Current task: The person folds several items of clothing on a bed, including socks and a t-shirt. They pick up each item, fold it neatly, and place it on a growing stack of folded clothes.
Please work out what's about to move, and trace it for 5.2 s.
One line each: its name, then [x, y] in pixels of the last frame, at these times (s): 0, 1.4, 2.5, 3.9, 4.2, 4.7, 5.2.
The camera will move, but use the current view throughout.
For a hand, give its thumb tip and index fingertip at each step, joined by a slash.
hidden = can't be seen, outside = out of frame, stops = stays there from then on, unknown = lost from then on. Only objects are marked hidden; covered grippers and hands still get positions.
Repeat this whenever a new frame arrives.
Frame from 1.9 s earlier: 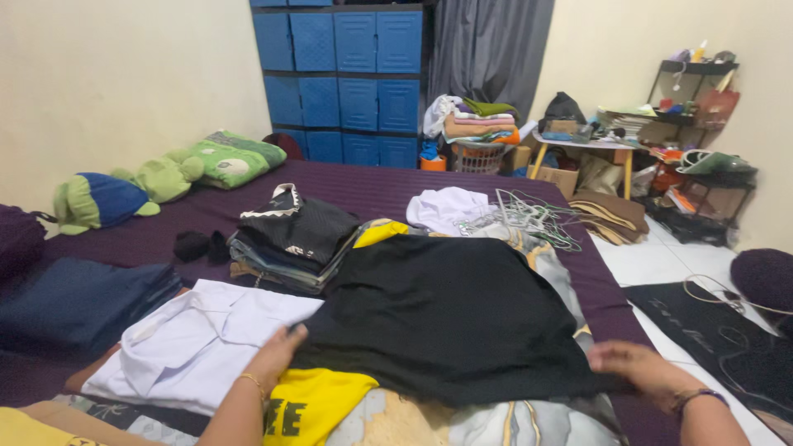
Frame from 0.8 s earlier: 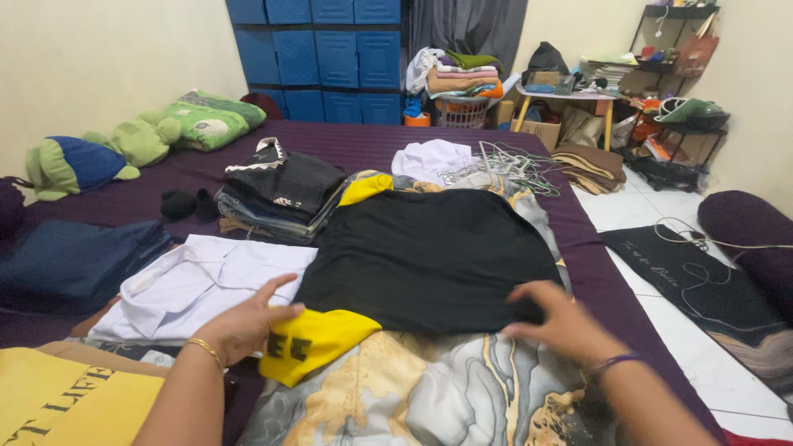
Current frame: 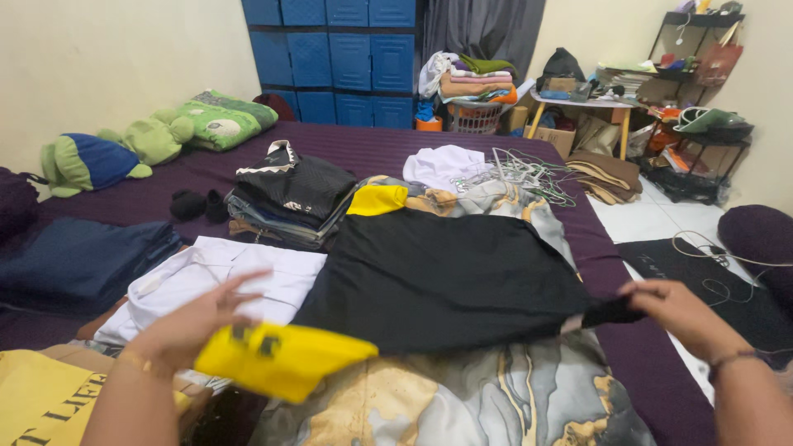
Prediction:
black t-shirt with yellow sleeves: [440, 282] [441, 299] [450, 301] [434, 307] [445, 292] [459, 290] [443, 284]
left hand: [257, 320]/[270, 275] [288, 322]/[287, 330] [310, 296]/[312, 298] [346, 258]/[339, 249] [352, 241]/[343, 231] [354, 227]/[348, 229] [383, 211]/[388, 208]
right hand: [634, 305]/[622, 298] [621, 358]/[621, 355] [378, 273]/[380, 263] [508, 264]/[515, 250] [538, 255]/[544, 246] [585, 231]/[577, 247] [421, 210]/[416, 212]

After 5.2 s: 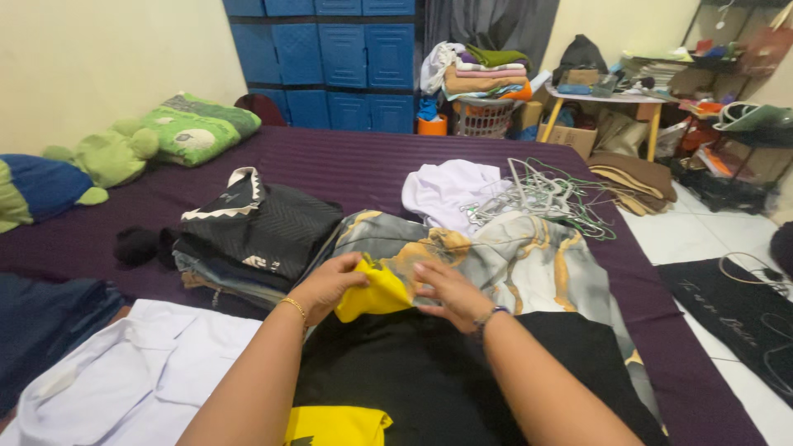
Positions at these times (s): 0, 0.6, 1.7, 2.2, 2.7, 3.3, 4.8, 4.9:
black t-shirt with yellow sleeves: [452, 382] [446, 409] [445, 404] [460, 399] [474, 428] outside outside outside
left hand: [368, 279]/[376, 269] [377, 257]/[374, 251] [326, 317]/[314, 312] [338, 288]/[318, 295] [276, 313]/[289, 294] [281, 417]/[281, 425] [283, 393]/[287, 371] [284, 375]/[282, 352]
right hand: [420, 271]/[415, 269] [397, 261]/[405, 256] [512, 311]/[505, 300] [575, 328]/[574, 317] [684, 365]/[677, 346] [632, 421]/[622, 409] [470, 426]/[459, 396] [474, 424]/[467, 392]

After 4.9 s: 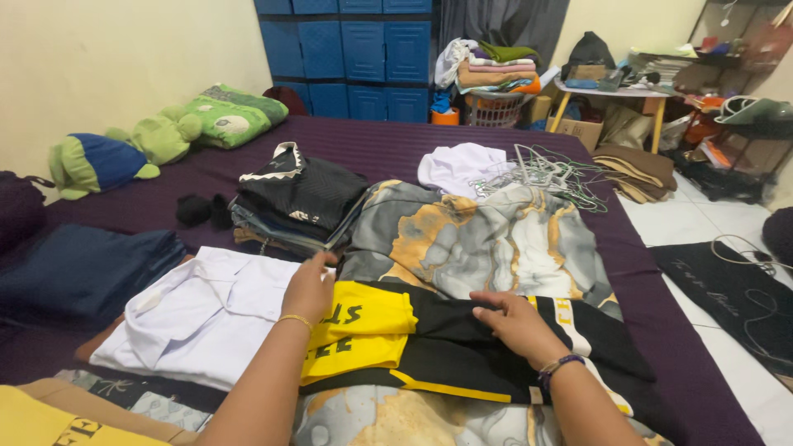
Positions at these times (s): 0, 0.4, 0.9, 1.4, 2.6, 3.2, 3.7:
black t-shirt with yellow sleeves: [461, 347] [458, 342] [454, 338] [460, 344] [374, 351] stops
left hand: [338, 278]/[337, 263] [425, 319]/[403, 294] [411, 299]/[391, 283] [325, 253]/[335, 253] [335, 350]/[319, 324] [95, 395]/[52, 373] outside
right hand: [477, 312]/[472, 296] [521, 315]/[537, 298] [581, 341]/[621, 363] [537, 241]/[547, 225] [357, 316]/[370, 289] [288, 295]/[294, 273] [284, 309]/[279, 295]

